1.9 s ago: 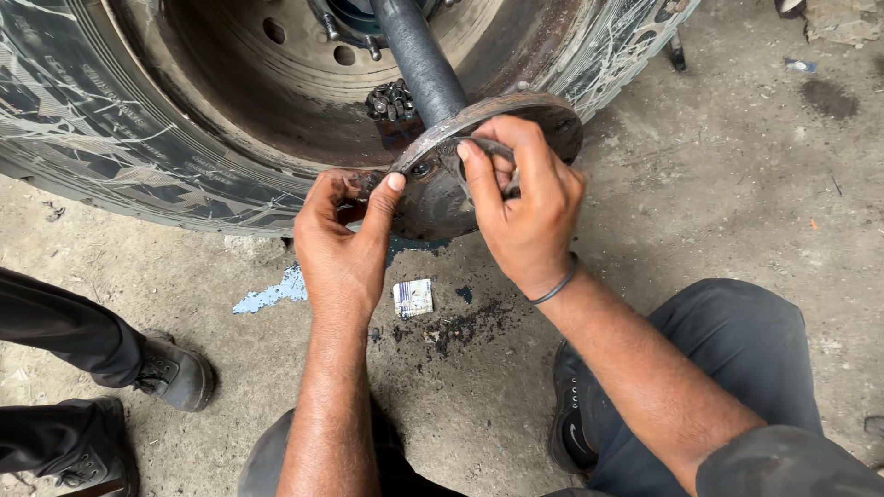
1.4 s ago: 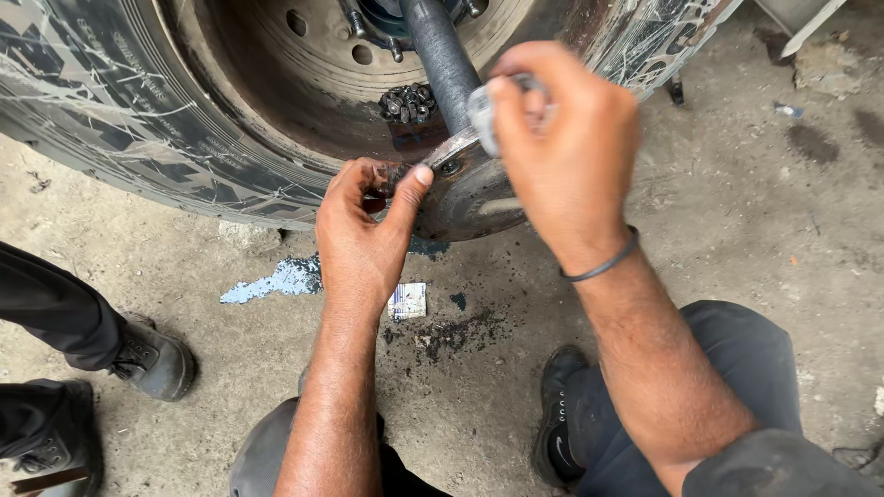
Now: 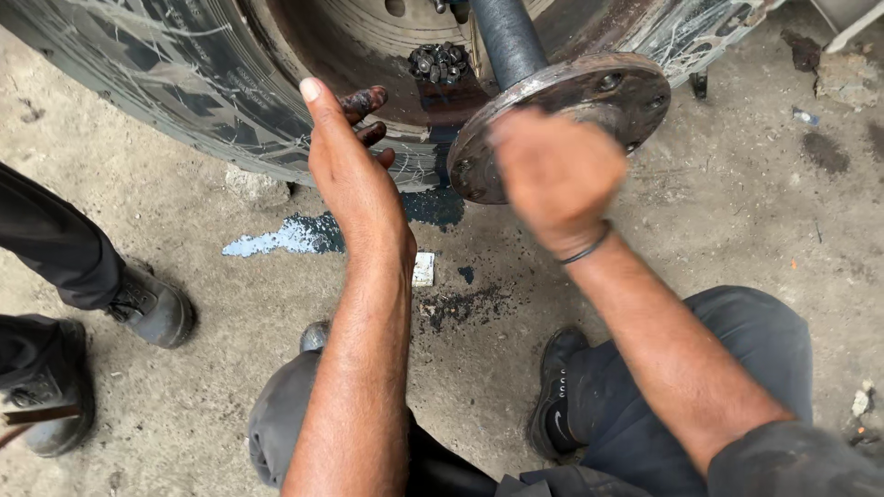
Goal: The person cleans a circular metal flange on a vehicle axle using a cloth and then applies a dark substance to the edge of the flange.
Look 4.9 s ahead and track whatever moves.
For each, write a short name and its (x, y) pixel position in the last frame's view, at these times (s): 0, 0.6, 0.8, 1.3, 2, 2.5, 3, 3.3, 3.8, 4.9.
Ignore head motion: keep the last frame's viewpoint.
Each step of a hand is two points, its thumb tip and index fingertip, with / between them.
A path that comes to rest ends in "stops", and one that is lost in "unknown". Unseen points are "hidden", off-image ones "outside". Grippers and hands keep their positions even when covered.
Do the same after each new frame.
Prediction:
flat metal ring washer: hidden hidden hidden (497, 201) (458, 221) (471, 214) (468, 218) (472, 212) (469, 214) (455, 202)
left hand: (308, 96)/(365, 94) (309, 90)/(378, 101) (312, 89)/(381, 104) (321, 93)/(393, 111) (335, 98)/(395, 115) (423, 164)/(409, 182) (455, 215)/(450, 227) (456, 206)/(451, 223) (445, 202)/(438, 220) (429, 197)/(425, 207)
right hand: (509, 119)/(505, 124) (490, 147)/(501, 148) (481, 159)/(490, 156) (495, 191)/(506, 176) (478, 208)/(459, 218) (496, 217)/(473, 216) (492, 214)/(473, 228) (493, 209)/(478, 226) (489, 205)/(473, 221) (473, 199)/(457, 218)

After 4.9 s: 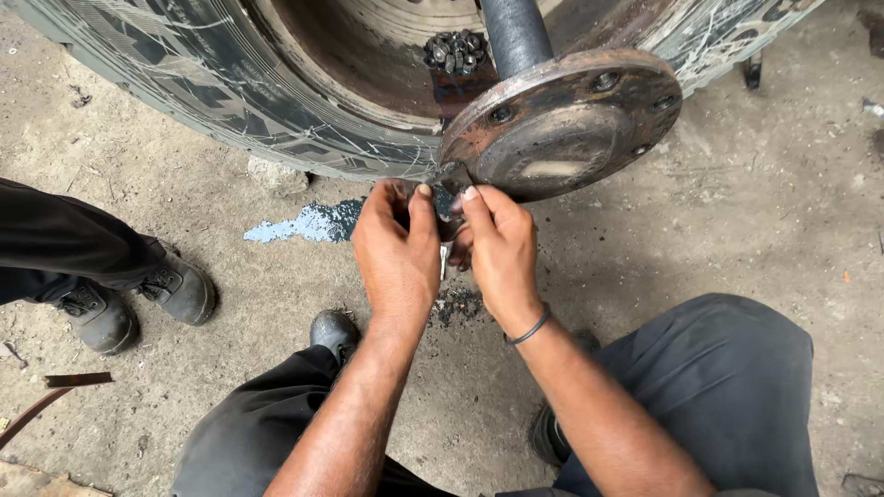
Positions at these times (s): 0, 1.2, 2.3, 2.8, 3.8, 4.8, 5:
flat metal ring washer: (449, 197) (447, 185) (466, 178) (475, 203) (514, 222) (502, 227) (504, 221)
left hand: (418, 192)/(417, 202) (425, 175)/(412, 196) (472, 162)/(443, 164) (472, 194)/(459, 201) (496, 211)/(495, 226) (502, 215)/(484, 225) (496, 221)/(483, 227)
right hand: (468, 195)/(452, 214) (465, 202)/(440, 215) (475, 190)/(441, 179) (490, 217)/(476, 229) (537, 210)/(524, 220) (518, 225)/(504, 227) (522, 219)/(509, 222)

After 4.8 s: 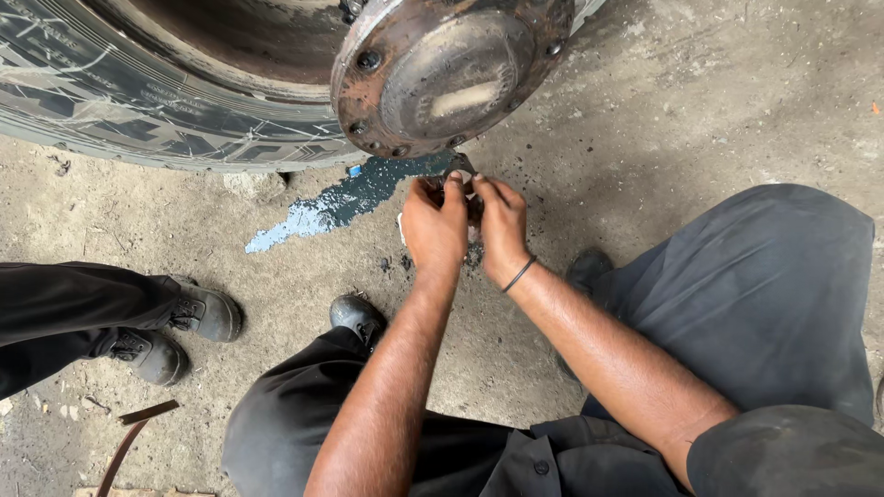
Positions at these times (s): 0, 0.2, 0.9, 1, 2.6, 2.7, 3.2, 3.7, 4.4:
flat metal ring washer: (463, 188) (464, 181) (460, 198) (460, 197) hidden hidden hidden outside (582, 57)
left hand: (454, 177)/(442, 191) (454, 183)/(446, 194) (443, 197)/(440, 200) (443, 198)/(438, 200) (492, 273)/(468, 243) (493, 276)/(467, 243) (495, 280)/(468, 245) (489, 277)/(464, 246) (328, 121)/(341, 145)
right hand: (480, 181)/(467, 187) (482, 174)/(471, 180) (472, 187)/(474, 182) (473, 185)/(474, 180) outside outside outside outside (578, 23)/(575, 40)

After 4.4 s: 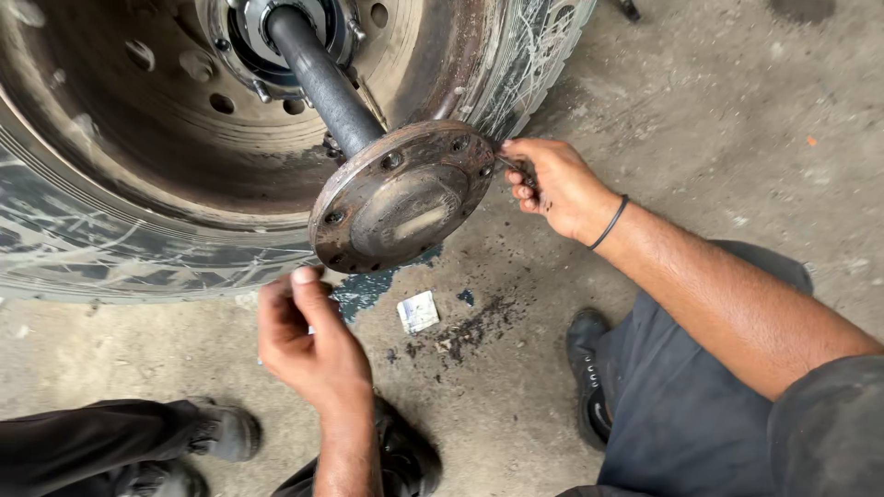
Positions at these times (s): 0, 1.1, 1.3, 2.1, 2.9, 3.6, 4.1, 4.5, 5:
flat metal ring washer: (518, 170) (498, 140) (500, 140) (318, 182) (368, 149) (414, 118) (394, 107) (314, 166) (432, 155)
axle shaft with round rusty flange: (403, 196) (395, 221) (375, 232) (303, 263) stops
left hand: (307, 269)/(320, 283) (320, 272)/(313, 264) (312, 255)/(292, 247) (163, 271)/(218, 259) (151, 281)/(210, 263) (168, 276)/(234, 261) (188, 268)/(252, 259) (193, 267)/(253, 259) (213, 263)/(269, 256)
right hand: (509, 146)/(510, 158) (496, 133)/(487, 124) (496, 133)/(482, 125) (320, 161)/(307, 144) (276, 177)/(264, 169) (405, 91)/(393, 74) (380, 81)/(365, 60) (308, 149)/(287, 132) (424, 122)/(399, 106)

